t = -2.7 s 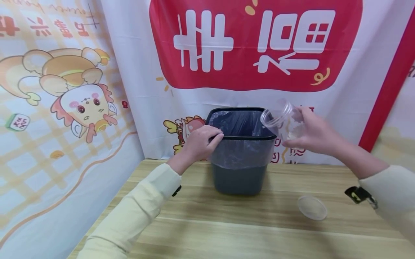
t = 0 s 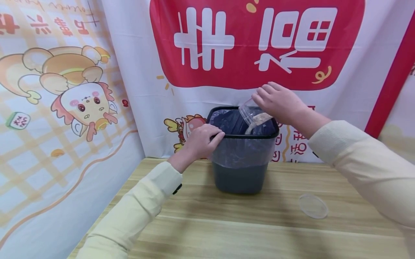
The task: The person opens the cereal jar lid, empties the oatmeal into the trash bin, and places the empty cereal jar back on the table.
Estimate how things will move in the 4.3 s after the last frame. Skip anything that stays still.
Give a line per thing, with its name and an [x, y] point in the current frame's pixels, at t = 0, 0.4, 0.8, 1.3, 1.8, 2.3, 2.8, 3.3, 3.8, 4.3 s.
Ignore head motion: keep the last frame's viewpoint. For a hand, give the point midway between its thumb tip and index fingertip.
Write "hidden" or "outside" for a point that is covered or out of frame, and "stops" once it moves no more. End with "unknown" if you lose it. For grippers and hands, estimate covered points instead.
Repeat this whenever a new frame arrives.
wide clear plastic jar: [258, 111] [253, 113] [250, 114] [249, 115] [247, 107] [249, 107] [251, 116] [253, 114] [251, 111] [250, 114]
right hand: [263, 106] [258, 106] [251, 107] [247, 110] [247, 103] [250, 105] [250, 109] [250, 109] [249, 107] [247, 106]

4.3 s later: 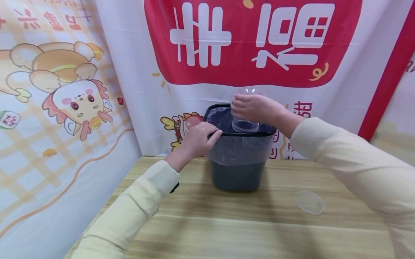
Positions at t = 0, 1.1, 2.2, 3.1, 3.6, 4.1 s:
wide clear plastic jar: [248, 112] [250, 102] [275, 93] [300, 107] [302, 128] [300, 145]
right hand: [245, 104] [249, 98] [279, 94] [299, 112] [297, 129] [294, 150]

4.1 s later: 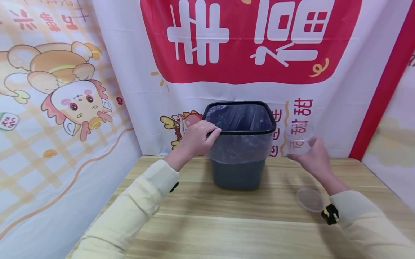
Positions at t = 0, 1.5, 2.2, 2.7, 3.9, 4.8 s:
wide clear plastic jar: [300, 142] [292, 165] stops
left hand: [216, 132] [215, 133] [216, 129] [194, 122] [140, 169] [146, 196]
right hand: [294, 148] [287, 167] [287, 169] [287, 169] [288, 169] [293, 169]

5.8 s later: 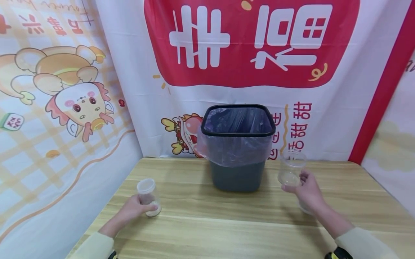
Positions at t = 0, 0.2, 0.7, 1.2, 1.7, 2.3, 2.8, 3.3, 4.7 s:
narrow clear oatmeal jar: [148, 198] [151, 198] [165, 197] [189, 202] [210, 204] [228, 202] [235, 205] stops
small translucent screw lid: [146, 186] [150, 186] [167, 183] [195, 188] [217, 192] [238, 192] [246, 194] stops
left hand: [152, 202] [154, 201] [166, 200] [188, 207] [206, 212] [223, 212] [231, 213] [233, 215] [236, 216]
right hand: [289, 178] [285, 181] [271, 187] [255, 192] [243, 193] [233, 194] [235, 191] stops

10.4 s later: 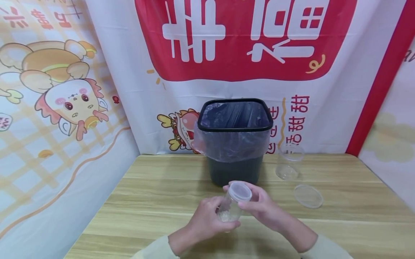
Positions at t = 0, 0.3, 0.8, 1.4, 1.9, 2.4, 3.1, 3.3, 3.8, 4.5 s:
narrow clear oatmeal jar: [232, 204] [232, 205] [232, 202] [233, 202] [232, 201] [231, 202] [233, 204] [234, 204] [234, 207] [234, 213]
small translucent screw lid: [240, 191] [241, 192] [241, 189] [241, 190] [241, 188] [240, 188] [258, 179] [261, 179] [271, 177] [277, 179]
right hand: [230, 194] [231, 194] [232, 189] [231, 192] [235, 188] [234, 187] [252, 177] [255, 177] [265, 174] [269, 182]

